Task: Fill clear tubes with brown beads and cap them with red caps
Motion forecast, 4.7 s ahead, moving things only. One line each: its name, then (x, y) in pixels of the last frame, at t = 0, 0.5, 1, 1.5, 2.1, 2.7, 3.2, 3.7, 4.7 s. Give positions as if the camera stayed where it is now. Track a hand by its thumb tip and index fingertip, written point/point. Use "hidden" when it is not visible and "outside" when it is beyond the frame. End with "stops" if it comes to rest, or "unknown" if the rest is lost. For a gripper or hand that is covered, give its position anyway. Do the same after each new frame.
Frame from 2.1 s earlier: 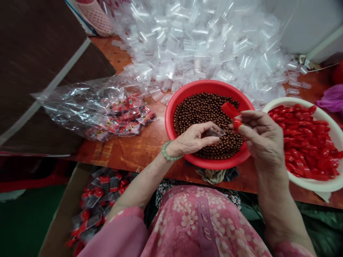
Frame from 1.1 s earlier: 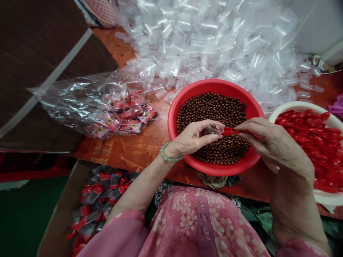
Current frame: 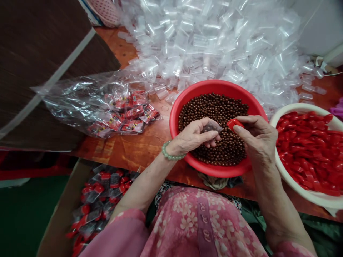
clear plastic tube: (213, 127) (212, 131) (212, 130) (208, 127) (210, 129) (207, 137) (208, 145) hidden hidden
red plastic cap: (235, 124) (219, 124) (217, 123) (211, 120) (212, 122) (210, 126) (208, 134) hidden hidden
left hand: (225, 134)/(220, 131) (227, 140)/(223, 134) (222, 137)/(219, 134) (222, 129)/(216, 132) (225, 134)/(219, 136) (209, 115)/(213, 127) (206, 124)/(207, 137) unknown
right hand: (232, 126)/(235, 120) (220, 127)/(220, 120) (218, 127)/(219, 122) (203, 139)/(209, 113) (205, 137)/(208, 118) (201, 141)/(207, 119) (199, 147)/(201, 128) (214, 143)/(215, 138) (214, 141)/(215, 143)

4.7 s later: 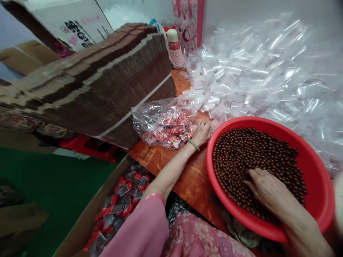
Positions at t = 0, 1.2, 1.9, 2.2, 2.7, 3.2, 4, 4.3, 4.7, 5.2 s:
clear plastic tube: hidden (231, 174) hidden hidden hidden hidden (268, 171) (265, 164) (249, 167) (260, 168)
clear plastic tube: hidden (247, 172) (264, 167) (264, 169) (263, 174) (262, 179) (285, 173) (276, 171) (283, 173) (297, 170)
left hand: (212, 130)/(212, 127) (255, 161)/(249, 163) (232, 166)/(252, 153) (229, 160)/(229, 158) (228, 155)/(225, 160) (233, 172)/(234, 178) (275, 189)/(271, 178) (272, 176)/(268, 169) (246, 171)/(249, 173) (253, 180)/(255, 183)
right hand: (249, 178)/(249, 180) (241, 183)/(240, 160) (274, 169)/(270, 171) (259, 170)/(256, 175) (239, 180)/(231, 179) (261, 186)/(254, 180) (278, 180)/(280, 163) (272, 178)/(275, 161) (277, 177)/(282, 161) (284, 174)/(299, 157)

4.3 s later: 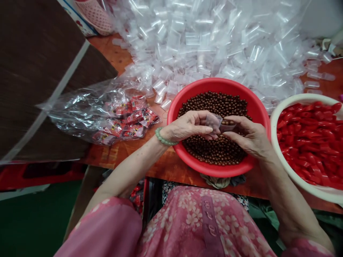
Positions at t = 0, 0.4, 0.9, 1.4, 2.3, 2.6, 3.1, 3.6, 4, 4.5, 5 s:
clear plastic tube: (213, 123) (210, 130) (216, 128) (225, 126) (216, 128) (212, 130) (210, 134) (207, 134) (208, 134) (206, 130) (208, 128)
clear plastic tube: (228, 126) (233, 125) (242, 119) (245, 117) (233, 127) (225, 127) (221, 132) (218, 131) (220, 131) (215, 125) (213, 122)
left hand: (218, 131)/(218, 126) (208, 135)/(212, 136) (218, 140)/(220, 142) (231, 135)/(228, 128) (224, 136)/(221, 128) (218, 141)/(220, 126) (216, 147)/(213, 143) (215, 146)/(215, 140) (216, 146)/(215, 140) (212, 141)/(216, 129) (210, 135)/(215, 129)
right hand: (226, 133)/(226, 118) (229, 130)/(232, 115) (234, 126)/(243, 107) (239, 123)/(247, 105) (218, 135)/(226, 120) (215, 136)/(226, 125) (216, 140)/(209, 119) (214, 141)/(216, 129) (214, 141)/(220, 133) (219, 133)/(212, 123) (219, 132)/(207, 120)

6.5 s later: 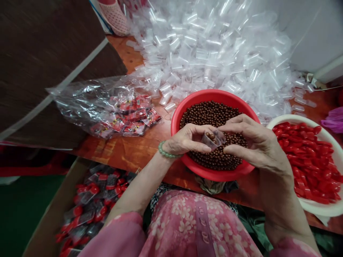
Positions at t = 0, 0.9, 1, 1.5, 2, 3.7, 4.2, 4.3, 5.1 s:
clear plastic tube: (210, 140) (208, 133) (208, 133) (209, 134) (210, 131) (207, 128) (209, 127) (209, 128) (210, 135)
clear plastic tube: (219, 136) (215, 130) (215, 129) (215, 127) (213, 125) (214, 122) (215, 122) (215, 122) (219, 127)
left hand: (215, 154)/(218, 147) (215, 145)/(219, 137) (215, 143)/(220, 134) (207, 122)/(217, 131) (209, 124)/(216, 129) (207, 125)/(214, 123) (214, 138)/(217, 128) (214, 137)/(217, 128) (214, 144)/(219, 136)
right hand: (221, 146)/(215, 132) (220, 149)/(221, 142) (222, 154)/(222, 140) (215, 134)/(213, 127) (218, 127)/(216, 124) unknown

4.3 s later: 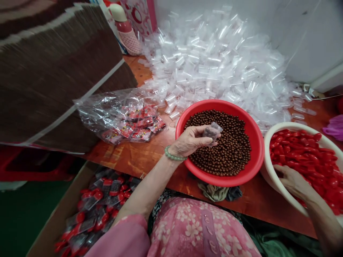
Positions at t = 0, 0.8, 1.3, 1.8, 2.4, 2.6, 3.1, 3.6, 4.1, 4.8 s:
clear plastic tube: (211, 133) (211, 139) (209, 133) (208, 131) (205, 129) (205, 129) (200, 126) (199, 126) (203, 129) (206, 131)
clear plastic tube: (217, 128) (220, 132) (215, 126) (214, 124) (211, 122) (210, 122) (206, 117) (206, 117) (209, 123) (209, 125)
red plastic cap: hidden (239, 127) (234, 129) (231, 129) (229, 127) (227, 130) (224, 130) (209, 136) (228, 122) (215, 123)
left hand: (216, 142)/(218, 134) (216, 147)/(220, 140) (213, 141)/(217, 134) (211, 138)/(215, 133) (210, 135)/(213, 131) (210, 134)/(213, 131) (206, 129)/(208, 125) (204, 127)/(207, 124) (208, 134)/(212, 131) (212, 136)/(214, 133)

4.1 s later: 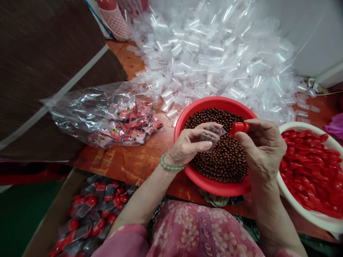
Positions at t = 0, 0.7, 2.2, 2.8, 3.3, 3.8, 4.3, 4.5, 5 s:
clear plastic tube: (210, 138) (211, 138) (216, 153) (211, 153) (224, 160) (235, 167) (246, 173) (239, 167) (227, 157)
clear plastic tube: (217, 131) (215, 131) (213, 143) (211, 145) hidden hidden hidden hidden hidden
red plastic cap: (239, 128) (222, 129) (216, 138) (211, 138) hidden hidden hidden hidden hidden
red plastic cap: hidden hidden hidden hidden hidden hidden (289, 162) (258, 159) (239, 154)
left hand: (216, 145)/(220, 140) (220, 146)/(221, 140) (221, 162)/(225, 159) (214, 166)/(219, 159) unknown
right hand: (234, 135)/(244, 123) (222, 140)/(219, 118) (208, 154)/(212, 132) (217, 156)/(226, 126) (291, 168)/(290, 163) (281, 161)/(278, 159) (298, 158)/(294, 148) (266, 153)/(263, 145) (245, 156)/(243, 156)

